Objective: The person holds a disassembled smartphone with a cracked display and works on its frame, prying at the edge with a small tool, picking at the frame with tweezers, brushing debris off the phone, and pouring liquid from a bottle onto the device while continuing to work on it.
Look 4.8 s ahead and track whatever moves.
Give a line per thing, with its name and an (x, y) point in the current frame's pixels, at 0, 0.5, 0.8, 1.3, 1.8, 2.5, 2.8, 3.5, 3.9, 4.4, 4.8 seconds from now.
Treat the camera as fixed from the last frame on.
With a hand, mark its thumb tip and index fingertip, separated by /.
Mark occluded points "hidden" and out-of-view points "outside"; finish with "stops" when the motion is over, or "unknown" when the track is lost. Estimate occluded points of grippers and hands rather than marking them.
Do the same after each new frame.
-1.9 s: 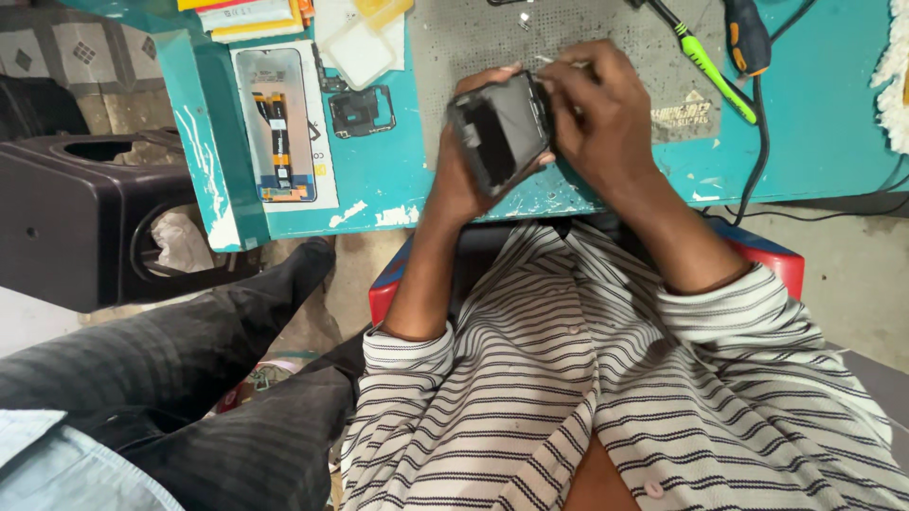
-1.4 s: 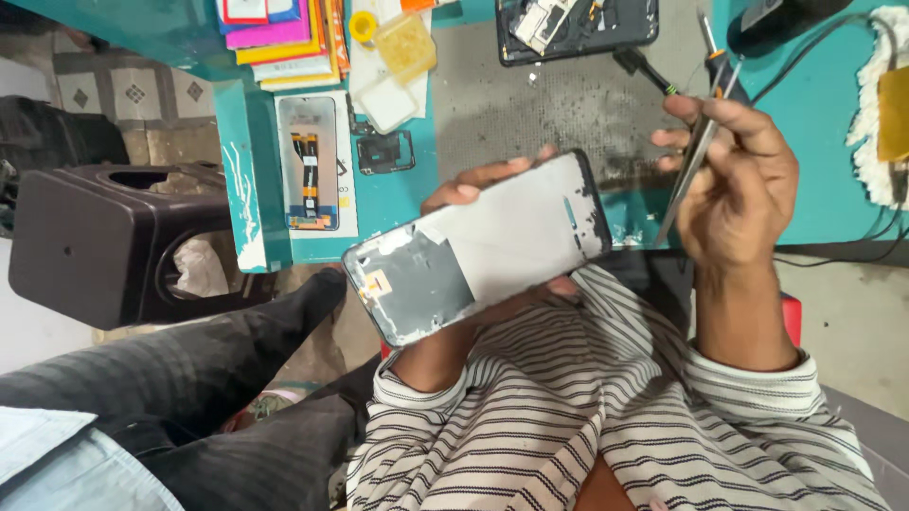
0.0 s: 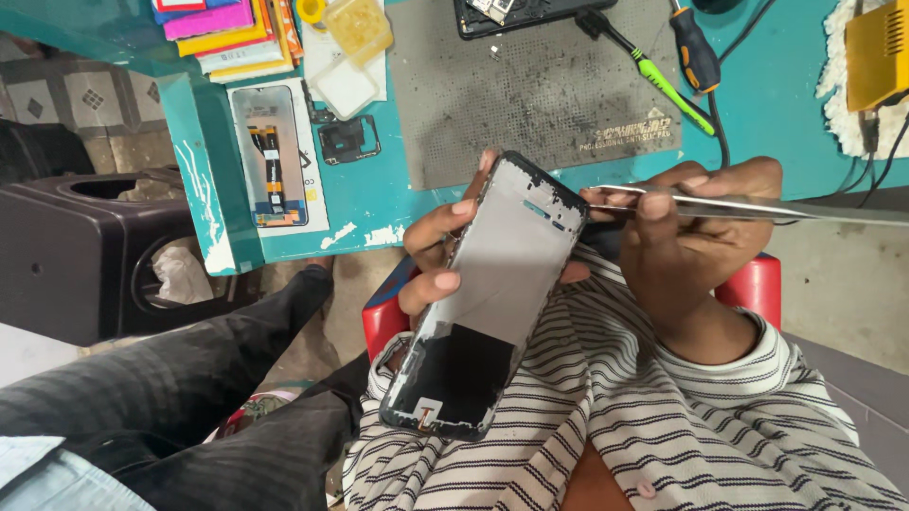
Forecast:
smartphone frame with grey and black panel: (486, 294) (482, 287) (472, 277) (505, 298) (509, 292) (500, 253) (462, 267) (423, 300) (447, 298) (441, 279) (448, 276)
metal tweezers: (746, 206) (733, 189) (736, 200) (734, 201) (723, 200) (679, 170) (634, 176) (581, 206) (605, 195) (602, 195) (610, 192)
left hand: (582, 275)/(513, 202) (577, 281)/(465, 237) (493, 302)/(440, 217) (481, 296)/(478, 220) (527, 273)/(484, 228) (538, 214)/(470, 216) (521, 238)/(437, 229) (459, 277)/(394, 265) (496, 274)/(417, 267) (493, 256)/(411, 242) (494, 254)/(422, 241)
right hand: (655, 190)/(700, 185) (631, 179)/(686, 166) (654, 177)/(707, 174) (636, 176)/(692, 172) (616, 171)/(670, 168) (570, 155)/(615, 139) (543, 162)/(584, 154) (506, 186)/(547, 184) (530, 176)/(573, 172) (525, 176)/(568, 172) (522, 166)/(565, 166)

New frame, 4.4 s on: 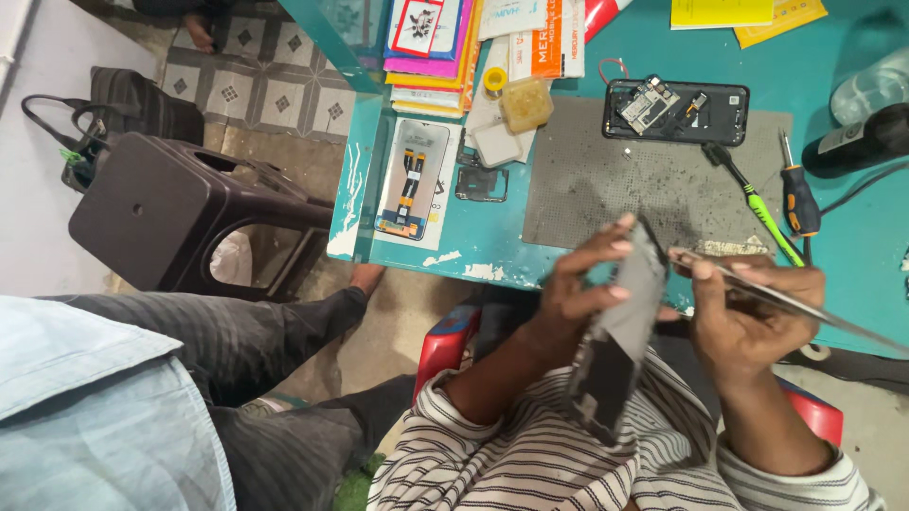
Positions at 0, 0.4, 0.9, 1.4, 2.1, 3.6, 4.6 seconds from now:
smartphone frame with grey and black panel: (619, 331) (630, 329) (624, 322) (617, 328) (630, 345) (636, 355) (646, 364)
metal tweezers: (788, 302) (810, 300) (825, 309) (833, 319) outside (905, 327) (866, 331)
left hand: (662, 326)/(622, 289) (667, 324)/(635, 290) (678, 314)/(634, 282) (659, 311)/(616, 290) (704, 372)/(645, 295) (709, 352)/(645, 312) (683, 325)/(652, 337)
right hand: (709, 266)/(754, 274) (713, 257)/(758, 267) (716, 263)/(765, 269) (716, 269)/(765, 278) (758, 253)/(812, 258) (742, 267)/(798, 274) (719, 290)/(765, 292)

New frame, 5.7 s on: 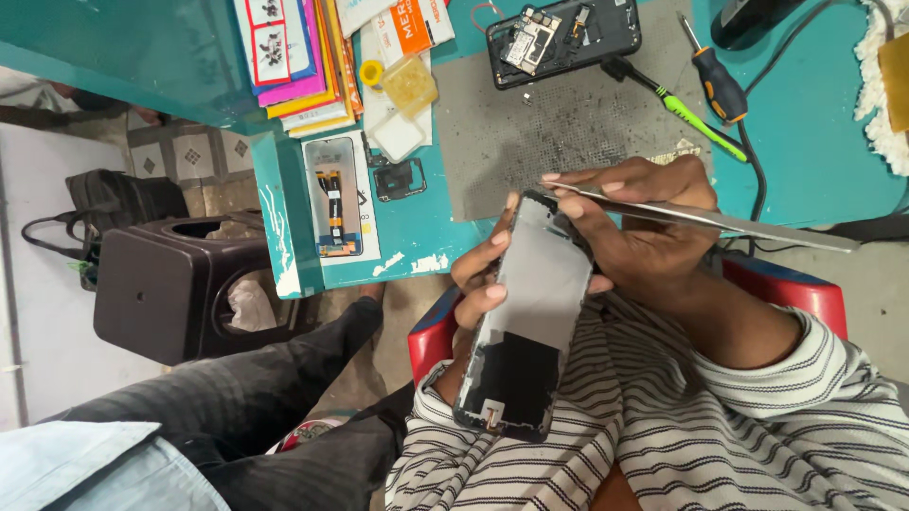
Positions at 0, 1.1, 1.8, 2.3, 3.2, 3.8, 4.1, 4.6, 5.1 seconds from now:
smartphone frame with grey and black panel: (524, 315) (476, 292) (464, 272) (485, 276) (466, 269) (517, 269) (519, 260) (499, 252) (452, 228)
metal tweezers: (699, 217) (718, 107) (579, 131) stops
green and black toothbrush: (675, 104) (675, 104) (651, 89) (563, 187) (575, 218) (602, 189) (615, 182) (648, 180) (672, 154)
left hand: (595, 299)/(542, 228) (546, 306)/(483, 223) (552, 295)/(505, 193) (573, 254)/(482, 201) (544, 222)/(433, 232) (596, 245)/(495, 223) (596, 240)/(500, 217) (584, 238)/(486, 209) (535, 196)/(446, 160)
right hand: (573, 197)/(619, 183) (637, 134)/(662, 112) (659, 108)/(648, 76) (562, 191)/(542, 160) (578, 213)/(565, 185) (587, 177)/(572, 151) (590, 174)/(576, 144) (620, 180)/(603, 156) (648, 154)/(639, 133)

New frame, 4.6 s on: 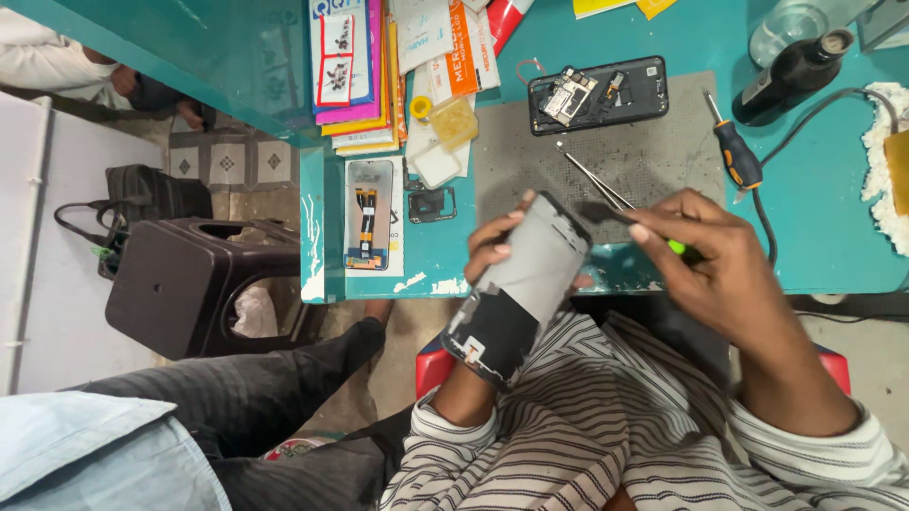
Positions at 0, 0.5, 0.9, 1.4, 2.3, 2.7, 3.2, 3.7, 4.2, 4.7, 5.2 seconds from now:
smartphone frame with grey and black panel: (517, 290) (475, 261) (490, 258) (574, 251) (586, 206) (559, 229) (520, 235) (536, 208) (538, 205) (536, 208) (543, 201)
green and black toothbrush: (665, 238) (689, 220) (686, 166) (703, 158) stops
left hand: (598, 286)/(510, 247) (555, 242)/(478, 199) (563, 251)/(480, 205) (544, 238)/(576, 202) (604, 284)/(546, 153) (593, 283)/(548, 168) (568, 290)/(497, 198) (588, 256)/(513, 172) (592, 254)/(517, 169) (587, 257)/(513, 172) (594, 254)/(522, 168)
right hand: (637, 236)/(624, 213) (664, 217)/(656, 196) (678, 179)/(680, 140) (614, 309)/(605, 251) (632, 247)/(642, 208) (585, 283)/(585, 236) (725, 186)/(721, 188) (709, 185)/(728, 196) (716, 178)/(722, 182) (701, 187)/(727, 192) (724, 177)/(730, 184)

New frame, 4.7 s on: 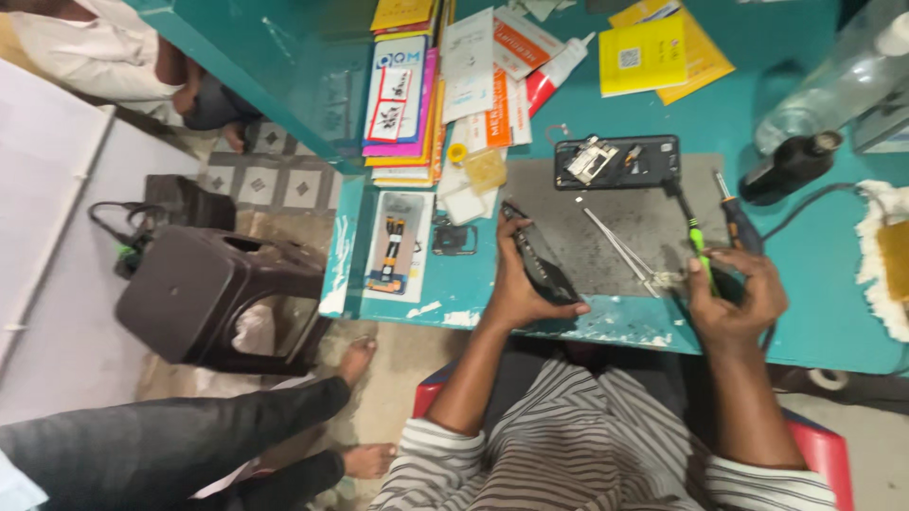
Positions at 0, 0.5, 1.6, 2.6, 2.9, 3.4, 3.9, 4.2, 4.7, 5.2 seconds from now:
smartphone frame with grey and black panel: (541, 257) (548, 252) (545, 251) (551, 250) (551, 247) (559, 243) (561, 240) (559, 240) (554, 240) (550, 241)
left hand: (585, 309)/(523, 222) (592, 308)/(532, 219) (590, 306)/(530, 217) (596, 306)/(535, 215) (596, 305)/(537, 214) (604, 300)/(542, 208) (608, 297)/(547, 206) (604, 298)/(543, 206) (601, 297)/(539, 205) (596, 299)/(536, 208)
right hand: (695, 257)/(718, 264) (716, 249)/(721, 257) (703, 248)/(708, 255) (700, 252)/(710, 254) (690, 256)/(705, 265) (701, 248)/(709, 248) (695, 247)/(711, 255) (702, 240)/(711, 241) (678, 245)/(696, 257) (686, 244)/(697, 246)

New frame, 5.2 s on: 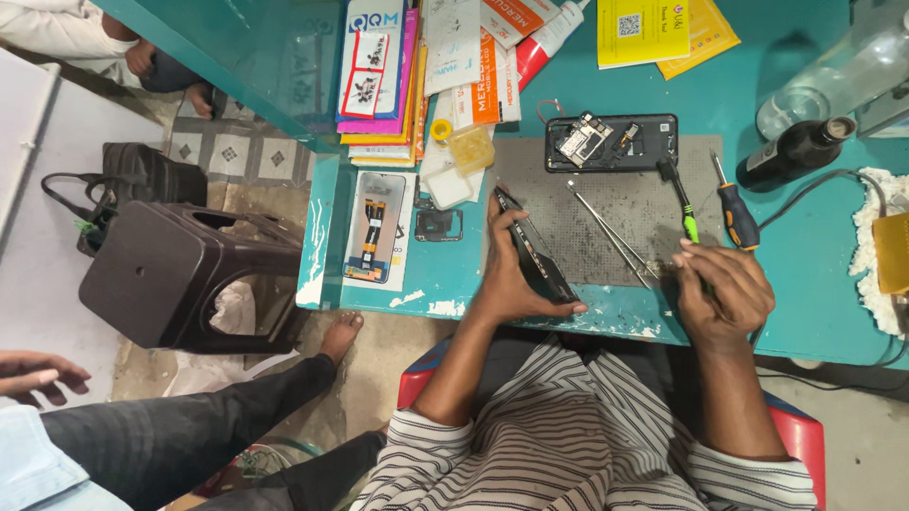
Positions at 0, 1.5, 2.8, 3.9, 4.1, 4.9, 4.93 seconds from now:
smartphone frame with grey and black panel: (535, 247) (538, 246) (509, 273) (512, 337) (515, 342) (518, 328) (519, 328)
dark brown bottle: (793, 155) (793, 155) (793, 155) (695, 366) (701, 353) (710, 349) (712, 349)
left hand: (582, 307)/(521, 211) (584, 307)/(525, 210) (559, 343)/(480, 240) (573, 421)/(478, 304) (544, 378)/(475, 296) (479, 291)/(487, 223) (478, 289)/(490, 221)
right hand: (678, 253)/(689, 257) (663, 257)/(683, 271) (739, 210)/(859, 187) (690, 371)/(688, 364) (692, 362)/(689, 359) (692, 364)/(681, 372) (693, 363)/(681, 372)

